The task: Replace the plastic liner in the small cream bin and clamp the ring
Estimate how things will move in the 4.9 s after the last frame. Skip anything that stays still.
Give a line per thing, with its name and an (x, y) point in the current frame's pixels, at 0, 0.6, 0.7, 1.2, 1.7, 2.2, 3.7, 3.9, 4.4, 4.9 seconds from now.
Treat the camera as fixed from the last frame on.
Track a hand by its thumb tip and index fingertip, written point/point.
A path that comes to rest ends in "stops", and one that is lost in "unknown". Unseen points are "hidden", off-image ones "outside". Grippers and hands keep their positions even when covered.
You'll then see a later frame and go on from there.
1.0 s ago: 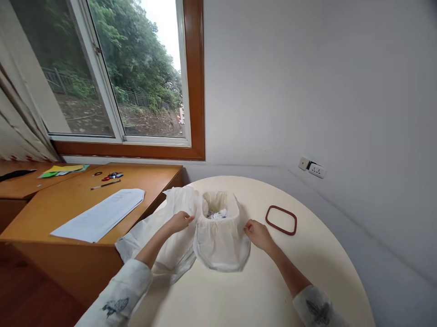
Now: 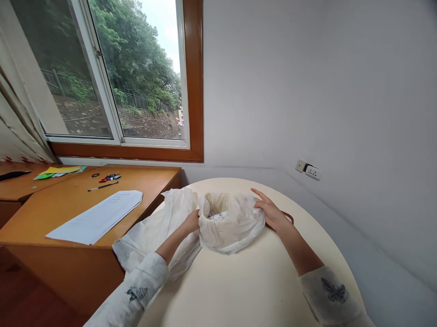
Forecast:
white bin liner with rubbish: (229, 223) (227, 211) (227, 212) (226, 213) (221, 200) (221, 188) (285, 199) (280, 204) (273, 216) (278, 222)
small cream bin: (218, 218) (218, 218) (218, 218) (218, 218) (218, 218) (218, 218) (223, 194) stops
right hand: (255, 205)/(251, 189) (265, 200)/(260, 178) (270, 203)/(261, 185) (272, 228)/(259, 207) (237, 193)/(233, 190) (228, 170)/(229, 173) (302, 161)/(303, 160) (297, 164)/(297, 164) (290, 181)/(291, 181) (291, 192)/(289, 198)

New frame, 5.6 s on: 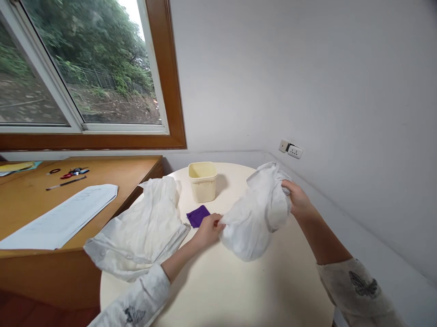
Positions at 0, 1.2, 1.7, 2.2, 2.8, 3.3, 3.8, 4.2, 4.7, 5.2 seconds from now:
white bin liner with rubbish: (256, 214) (221, 240) (222, 245) (221, 254) (217, 263) (213, 256) (214, 241) (221, 220) (234, 213) (238, 238)
left hand: (226, 221)/(224, 227) (218, 187)/(230, 211) (223, 199)/(239, 233) (232, 222)/(233, 234) (228, 228)/(225, 243) (213, 203)/(231, 210) (220, 232)/(223, 239) (222, 205)/(224, 197) (229, 212)/(227, 181) (219, 210)/(225, 221)
right hand: (277, 180)/(275, 183) (254, 178)/(253, 187) unknown

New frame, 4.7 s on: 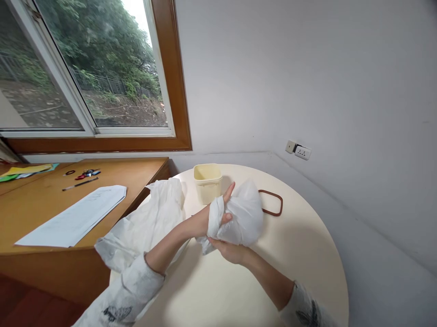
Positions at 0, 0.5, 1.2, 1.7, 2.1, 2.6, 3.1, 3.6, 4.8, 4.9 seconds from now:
white bin liner with rubbish: (239, 216) (244, 242) (212, 253) (226, 248) (228, 249) (224, 245) (225, 245) (230, 238) (233, 253) (233, 253)
left hand: (234, 215)/(233, 184) (224, 213)/(231, 225) (213, 223)/(224, 226) (227, 220)/(229, 220) (228, 223)/(221, 225) (215, 224)/(221, 225) (222, 223)/(224, 231) (225, 227)/(229, 229) (227, 228)/(225, 237) (227, 228)/(223, 237)

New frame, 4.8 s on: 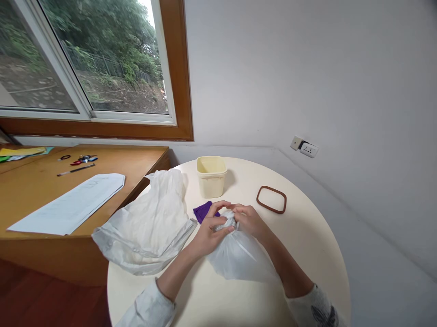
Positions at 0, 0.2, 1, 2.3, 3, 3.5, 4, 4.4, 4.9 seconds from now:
white bin liner with rubbish: (238, 252) (238, 252) (236, 251) (230, 245) (245, 191) (251, 174) stops
left hand: (234, 226)/(231, 236) (234, 226)/(229, 236) (227, 218)/(229, 220) (224, 219)/(225, 218) (212, 210)/(215, 206) (215, 212)/(215, 205) (202, 204)/(205, 204) (189, 201)/(192, 203) (190, 201)/(192, 203)
right hand: (236, 217)/(231, 223) (236, 214)/(230, 221) (227, 217)/(222, 219) (226, 219)/(223, 205) (257, 173)/(259, 174) (263, 165)/(263, 165) (265, 162)/(263, 158) (210, 216)/(204, 211) (213, 216)/(209, 216)

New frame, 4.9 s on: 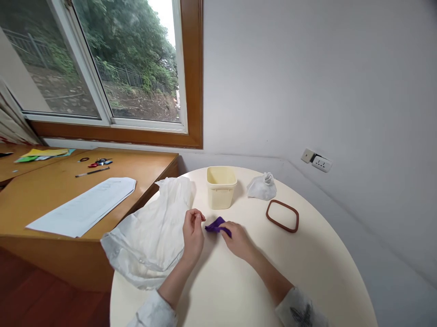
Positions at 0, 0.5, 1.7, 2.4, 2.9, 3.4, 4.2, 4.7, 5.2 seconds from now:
small cream bin: (221, 187) (221, 187) (224, 224) (234, 232) (229, 224) (233, 227) (233, 231) (235, 230) (233, 223)
purple cloth: (218, 226) (264, 169) (216, 229) (218, 229) (219, 210) (220, 212) (223, 216) (234, 252) (240, 229)
left hand: (200, 213)/(202, 216) (201, 215)/(204, 218) (214, 210)/(217, 195) (229, 205)/(237, 205) (223, 198)/(231, 198) (226, 202)/(235, 200) (227, 205)/(236, 202) (231, 203)/(239, 203) (234, 195)/(240, 199)
right hand: (222, 230)/(218, 229) (268, 170)/(267, 163) (234, 250)/(231, 256) (223, 240)/(219, 239) (218, 231)/(212, 217) unknown

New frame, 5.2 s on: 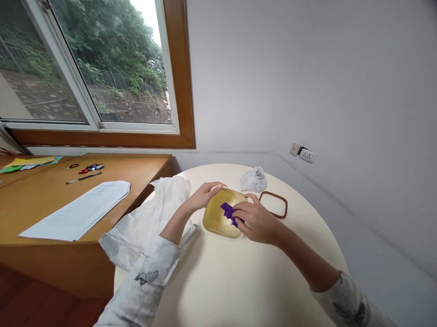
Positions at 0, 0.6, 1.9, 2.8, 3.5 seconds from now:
small cream bin: (225, 213) (235, 200) (241, 217) (241, 218) (240, 203)
purple cloth: (229, 213) (227, 215) hidden hidden (231, 223)
left hand: (223, 186)/(230, 190) (221, 194)/(223, 183) (229, 198)/(238, 196) (231, 198)/(239, 196) (226, 196)/(225, 180)
right hand: (238, 220)/(232, 221) (227, 227)/(227, 224) unknown

